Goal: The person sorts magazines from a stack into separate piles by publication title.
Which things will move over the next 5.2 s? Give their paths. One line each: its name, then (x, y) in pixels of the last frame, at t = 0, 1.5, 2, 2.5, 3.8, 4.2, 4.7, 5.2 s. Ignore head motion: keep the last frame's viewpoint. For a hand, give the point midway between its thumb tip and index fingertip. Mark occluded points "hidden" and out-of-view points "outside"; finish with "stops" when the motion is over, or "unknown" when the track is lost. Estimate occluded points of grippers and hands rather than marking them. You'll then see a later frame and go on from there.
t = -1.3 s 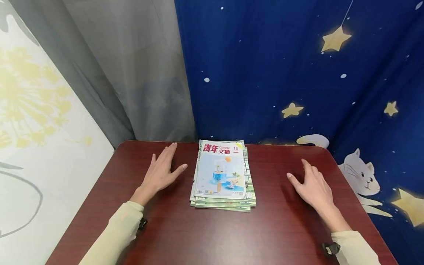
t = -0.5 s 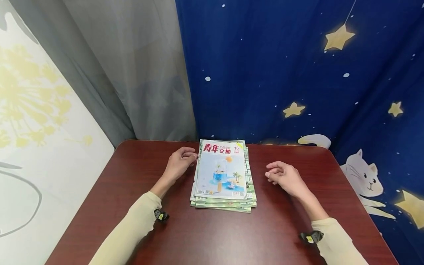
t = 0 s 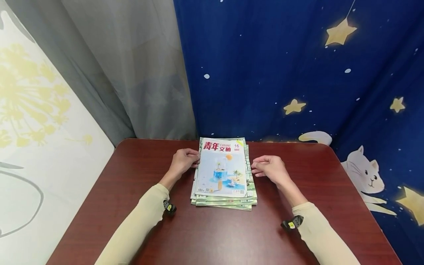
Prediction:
white magazine with beach cover: (222, 166) (222, 167) (223, 168) (223, 166) (224, 165) (228, 163) (230, 161) (243, 158)
left hand: (195, 156) (199, 158) (198, 159) (199, 157) (200, 153) (203, 150) (206, 149) (219, 144)
right hand: (251, 164) (241, 164) (240, 164) (239, 162) (241, 161) (244, 159) (247, 159) (259, 157)

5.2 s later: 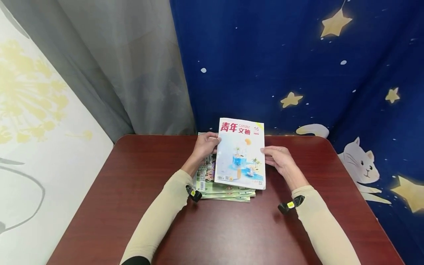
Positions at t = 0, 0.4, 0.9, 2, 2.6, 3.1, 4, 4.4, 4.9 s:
white magazine with beach cover: (240, 152) (260, 154) (281, 160) (293, 171) stops
left hand: (216, 138) (235, 139) (254, 146) (263, 159) (262, 162) (262, 163) (264, 139) (241, 136) (217, 139)
right hand: (257, 151) (277, 151) (298, 156) (308, 164) (309, 166) (312, 164) (309, 154) (298, 152) (276, 155)

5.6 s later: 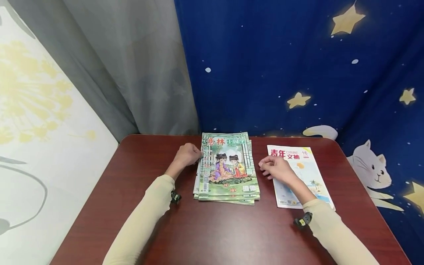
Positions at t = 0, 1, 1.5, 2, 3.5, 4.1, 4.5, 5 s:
green magazine with two girls on cover: (227, 163) (228, 162) (227, 163) (229, 162) (228, 161) (216, 159) (201, 160) (180, 162)
left hand: (196, 158) (197, 159) (198, 160) (200, 159) (199, 154) (187, 149) (173, 152) (153, 154)
right hand: (257, 165) (249, 164) (248, 164) (250, 164) (248, 162) (237, 161) (221, 161) (200, 161)

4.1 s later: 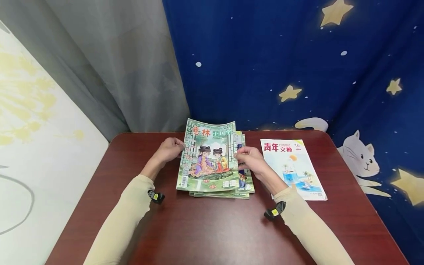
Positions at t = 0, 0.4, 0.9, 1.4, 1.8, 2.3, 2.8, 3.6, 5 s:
green magazine with two girls on cover: (209, 155) (195, 156) (174, 159) (159, 163) (154, 167) stops
purple illustrated magazine: (241, 166) (241, 166) (241, 166) (241, 166) (241, 166) (241, 166) (241, 166) (241, 166) (220, 155)
left hand: (181, 146) (166, 149) (145, 152) (134, 156) (129, 159) (129, 159) (126, 153) (152, 138) (193, 160)
right hand: (231, 156) (215, 156) (194, 158) (178, 162) (172, 166) (172, 165) (168, 163) (192, 159) (237, 159)

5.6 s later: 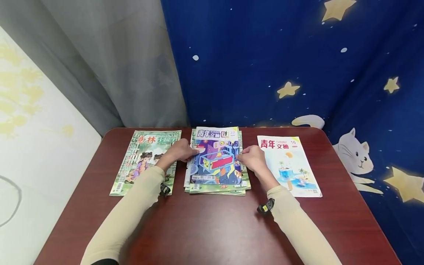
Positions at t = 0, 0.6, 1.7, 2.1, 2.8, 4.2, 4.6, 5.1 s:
purple illustrated magazine: (217, 155) (216, 155) (217, 155) (216, 155) (221, 150) (244, 148) (257, 151) (276, 157)
left hand: (191, 154) (191, 156) (190, 157) (190, 156) (195, 147) (217, 145) (229, 150) (248, 157)
right hand: (236, 156) (233, 159) (233, 157) (233, 156) (238, 150) (263, 145) (274, 145) (292, 151)

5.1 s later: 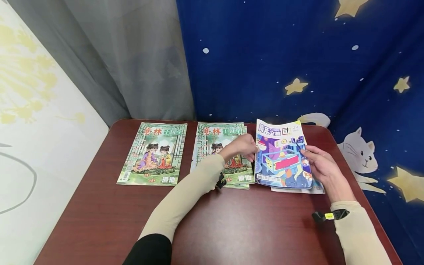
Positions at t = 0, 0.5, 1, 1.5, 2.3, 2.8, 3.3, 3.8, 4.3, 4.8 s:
purple illustrated magazine: (282, 153) (294, 159) (295, 162) stops
left hand: (254, 152) (266, 158) (267, 161) (266, 162) (251, 144) (222, 133) (198, 137) (193, 145) stops
right hand: (298, 147) (309, 154) (310, 157) unknown

